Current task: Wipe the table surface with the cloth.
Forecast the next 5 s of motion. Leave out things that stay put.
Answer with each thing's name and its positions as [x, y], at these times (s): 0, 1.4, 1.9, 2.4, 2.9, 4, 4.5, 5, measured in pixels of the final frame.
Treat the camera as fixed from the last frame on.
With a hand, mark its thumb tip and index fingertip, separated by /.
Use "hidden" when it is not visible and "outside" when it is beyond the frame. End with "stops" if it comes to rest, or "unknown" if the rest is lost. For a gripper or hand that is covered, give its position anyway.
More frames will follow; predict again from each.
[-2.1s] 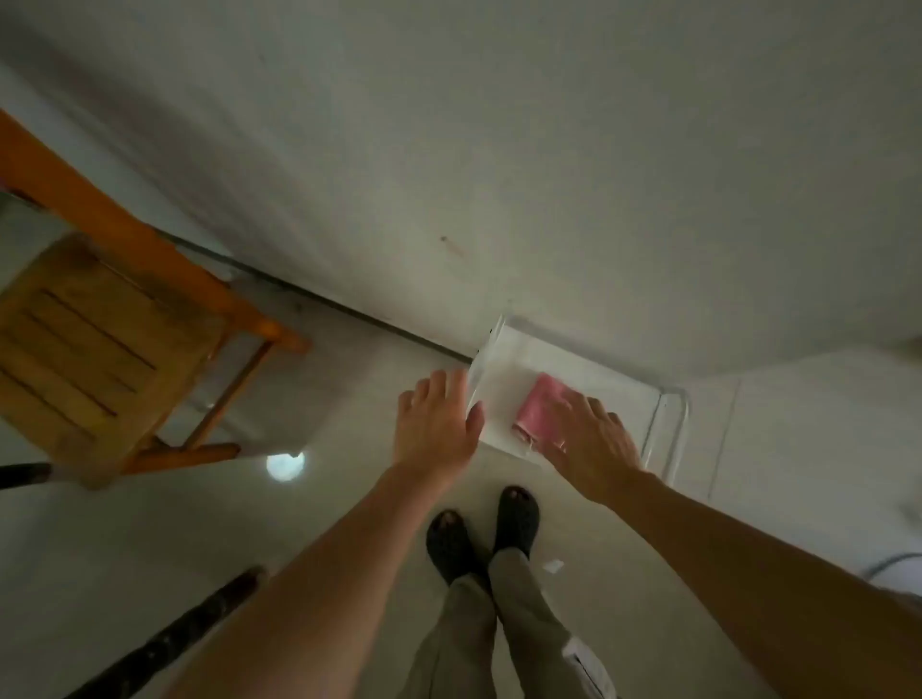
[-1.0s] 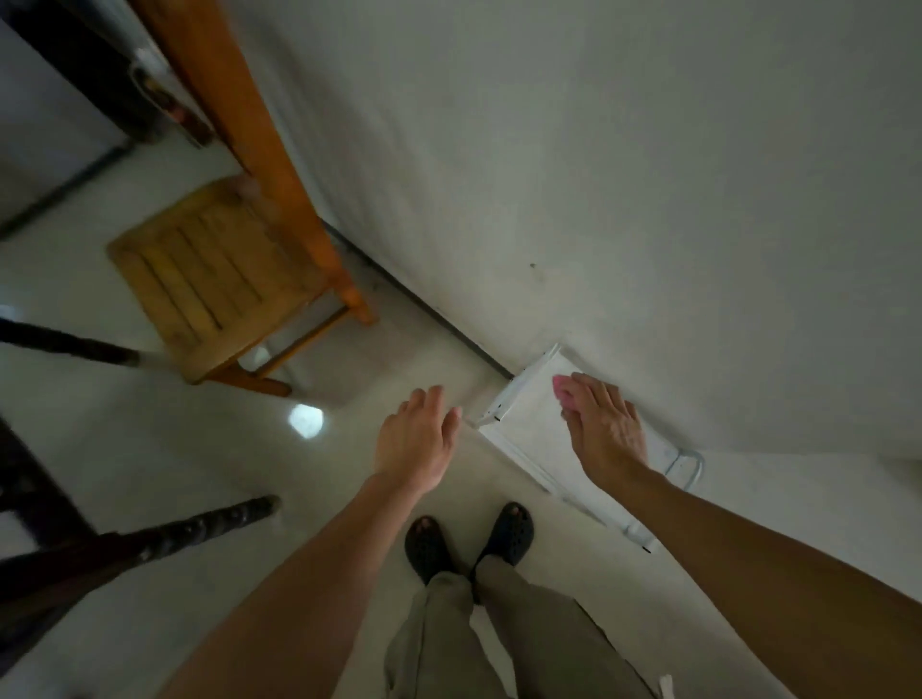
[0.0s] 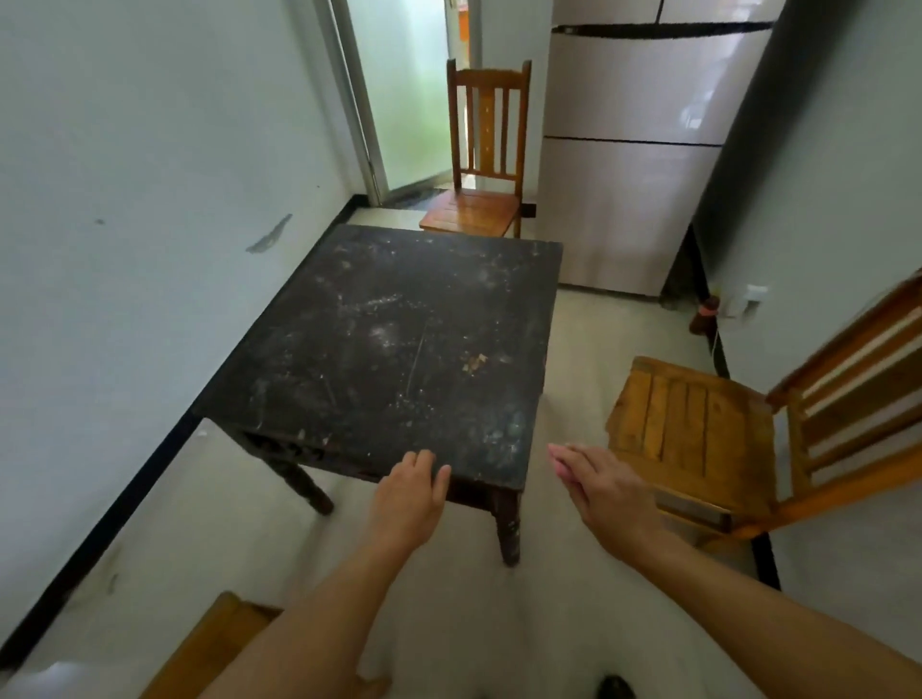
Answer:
pink cloth: [563, 464] [503, 449] [503, 457] [486, 470] [451, 434] [376, 438] [344, 405] [458, 419]
left hand: [447, 462]/[437, 462] [430, 461]/[430, 477] [430, 459]/[430, 475] [414, 478]/[431, 484] [443, 468]/[442, 475] [442, 473]/[442, 476] [438, 471]/[434, 476] [384, 447]/[379, 468]
right hand: [561, 471]/[553, 453] [523, 444]/[493, 452] [527, 455]/[496, 463] [517, 471]/[480, 482] [474, 434]/[441, 444] [389, 425]/[360, 441] [363, 401]/[334, 405] [479, 411]/[447, 420]

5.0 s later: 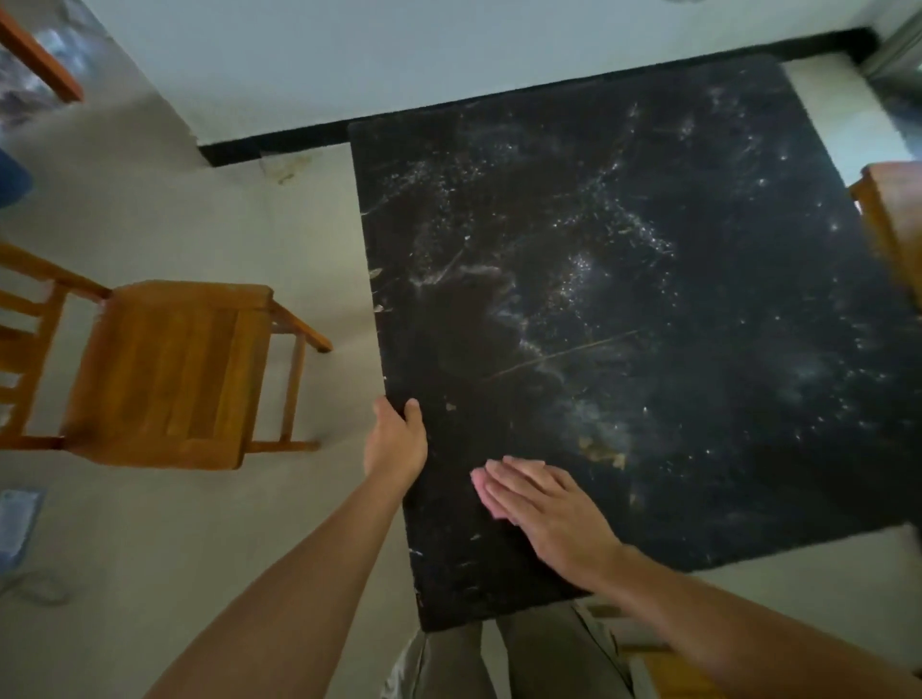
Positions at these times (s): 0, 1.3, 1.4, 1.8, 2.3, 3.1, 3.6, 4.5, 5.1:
pink cloth: [493, 489] [513, 220] [475, 291] [466, 198] [429, 188] [374, 193] [438, 261] [431, 232] [392, 151]
left hand: [408, 399]/[389, 400] [396, 354]/[396, 373] [396, 353]/[397, 373] [398, 351]/[395, 368] [398, 347]/[393, 360] [388, 350]/[404, 371] [389, 346]/[400, 368] [381, 258]/[386, 285] [379, 257]/[386, 283]
right hand: [522, 515]/[482, 474] [539, 237]/[514, 230] [502, 300]/[474, 277] [489, 205]/[468, 198] [452, 195]/[435, 196] [393, 200]/[378, 202] [460, 271]/[439, 258] [455, 235]/[429, 231] [414, 156]/[395, 165]

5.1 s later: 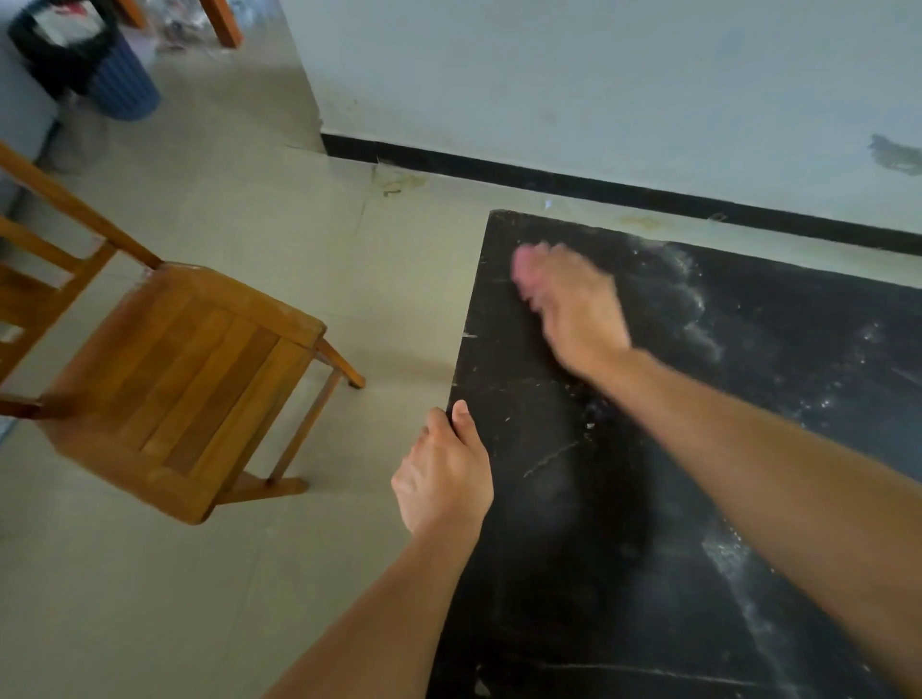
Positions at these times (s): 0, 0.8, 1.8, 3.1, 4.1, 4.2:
pink cloth: [529, 268] [513, 220] outside outside outside outside
left hand: [460, 403]/[455, 434] [457, 404]/[454, 437] [529, 523]/[502, 463] [543, 698]/[526, 619] [542, 697]/[518, 613] [542, 696]/[521, 612]
right hand: [554, 285]/[525, 286] [539, 235]/[510, 231] outside outside outside outside

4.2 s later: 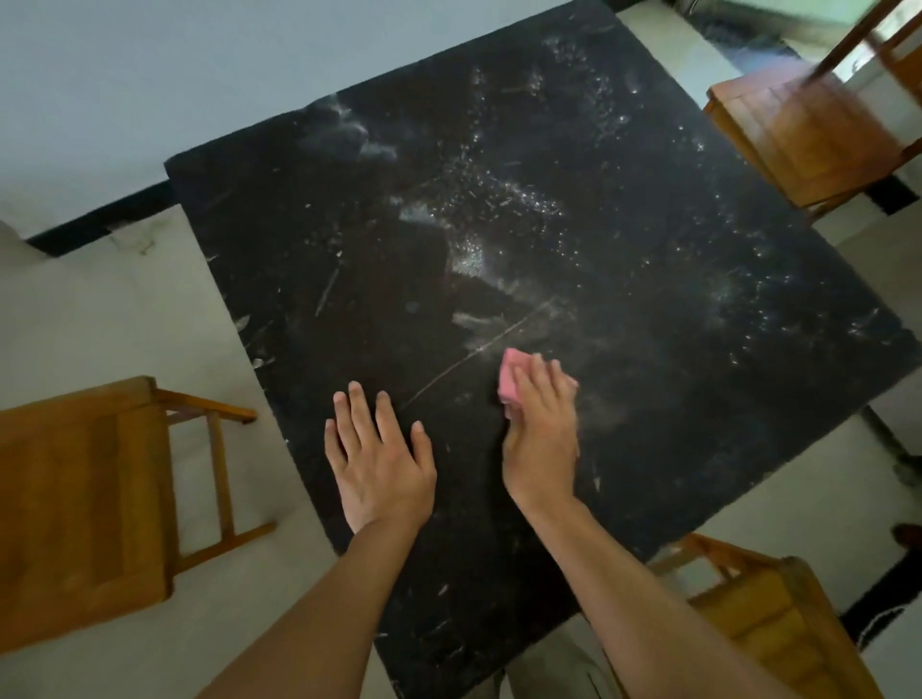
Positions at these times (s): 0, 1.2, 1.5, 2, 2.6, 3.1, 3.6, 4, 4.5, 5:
pink cloth: [517, 376] [514, 280] [491, 245] [447, 130] [386, 119] [358, 85] [346, 59] [331, 80] [296, 94] [268, 103]
left hand: [412, 427]/[374, 398] [401, 423]/[367, 407] [388, 389]/[358, 380] [344, 308]/[299, 299] [343, 308]/[302, 304] [343, 300]/[304, 303] [345, 304]/[305, 309] stops
right hand: [515, 410]/[523, 364] [527, 301]/[509, 262] [529, 252]/[498, 227] [484, 130]/[471, 141] [420, 114]/[412, 129] [386, 81]/[382, 98] [366, 56]/[359, 75] [348, 80]/[345, 98] [319, 96]/[303, 96] [284, 102]/[283, 115]

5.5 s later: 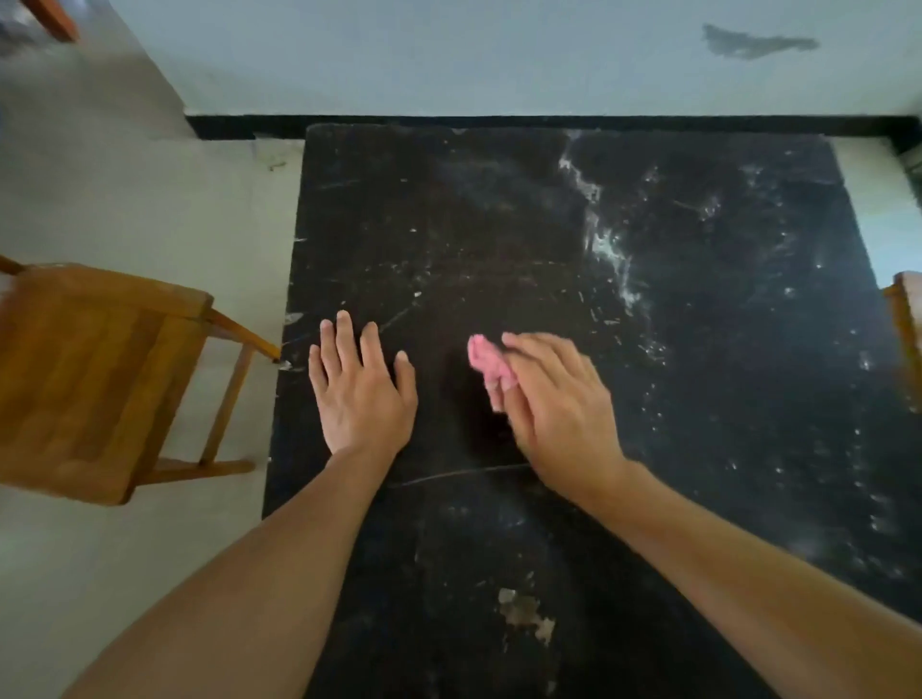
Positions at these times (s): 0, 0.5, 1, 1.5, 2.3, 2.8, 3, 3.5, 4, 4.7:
pink cloth: [491, 365] [731, 455] [828, 636] [893, 653] outside outside outside outside outside [881, 546]
left hand: [398, 353]/[365, 324] [421, 601]/[419, 539] [462, 654]/[451, 577] [610, 596]/[596, 527] [589, 454]/[564, 409] stops
right hand: [512, 373]/[505, 349] [740, 493]/[715, 466] [820, 682]/[817, 614] [893, 686]/[906, 630] outside outside [902, 691]/outside [915, 550]/outside outside [851, 569]/[874, 536]

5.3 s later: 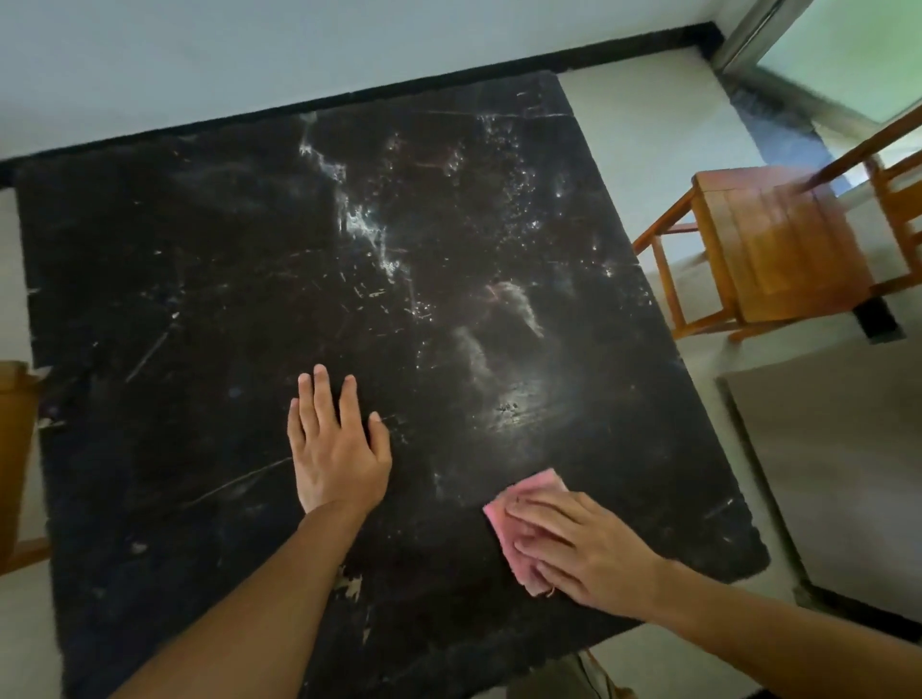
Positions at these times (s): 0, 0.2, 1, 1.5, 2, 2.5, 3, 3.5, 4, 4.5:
pink cloth: [524, 525] [510, 344] [478, 265] [421, 301] [394, 301] [402, 347] [336, 225] [328, 137] [315, 120] [296, 80]
left hand: [369, 418]/[342, 382] [363, 417]/[337, 385] [344, 420]/[312, 399] [341, 418]/[313, 399] [339, 415]/[316, 398] [255, 330]/[216, 312] [255, 323]/[216, 311] stops
right hand: [533, 566]/[517, 548] [516, 345]/[511, 334] [489, 247]/[487, 247] [422, 301]/[411, 293] [398, 316]/[389, 298] [399, 377]/[395, 365] [332, 221]/[329, 226] [321, 118]/[332, 125] [314, 104]/[319, 108] [302, 86]/[307, 67]

